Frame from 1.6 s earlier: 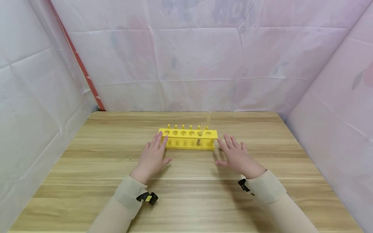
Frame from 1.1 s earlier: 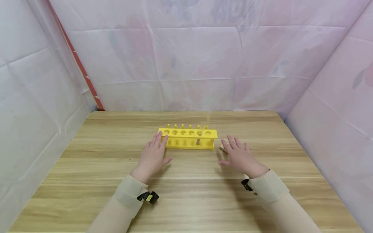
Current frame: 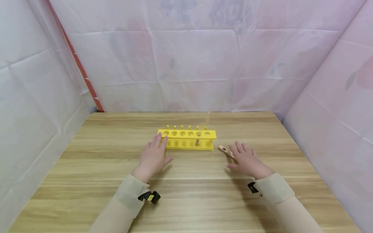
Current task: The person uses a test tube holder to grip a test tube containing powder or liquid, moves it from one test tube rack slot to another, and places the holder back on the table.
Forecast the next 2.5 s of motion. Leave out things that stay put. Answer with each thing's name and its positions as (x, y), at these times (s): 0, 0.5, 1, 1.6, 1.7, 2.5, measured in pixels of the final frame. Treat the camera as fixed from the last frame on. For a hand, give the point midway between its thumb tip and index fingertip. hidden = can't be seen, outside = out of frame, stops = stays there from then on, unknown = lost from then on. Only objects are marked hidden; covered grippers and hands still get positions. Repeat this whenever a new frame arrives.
right hand: (236, 156) (236, 160) (237, 162) (241, 162) (241, 162) unknown

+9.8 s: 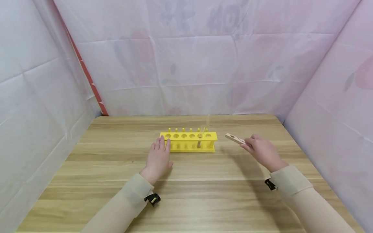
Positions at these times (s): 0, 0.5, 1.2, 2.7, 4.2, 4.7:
wooden test tube holder: (242, 142) (241, 141) (243, 140) (241, 138) (239, 135) (238, 134)
right hand: (251, 149) (250, 148) (251, 147) (250, 145) (247, 141) (245, 140)

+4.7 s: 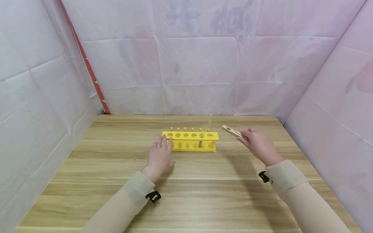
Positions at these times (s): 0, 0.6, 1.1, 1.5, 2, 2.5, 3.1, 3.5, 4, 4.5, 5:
wooden test tube holder: (239, 135) (237, 133) (236, 132) (236, 132) (236, 132) (235, 132) (234, 132) (233, 131) (231, 131) (228, 131) (225, 129)
right hand: (247, 141) (245, 140) (243, 139) (243, 138) (243, 138) (242, 139) (241, 138) (240, 137) (238, 138) (236, 138) (232, 136)

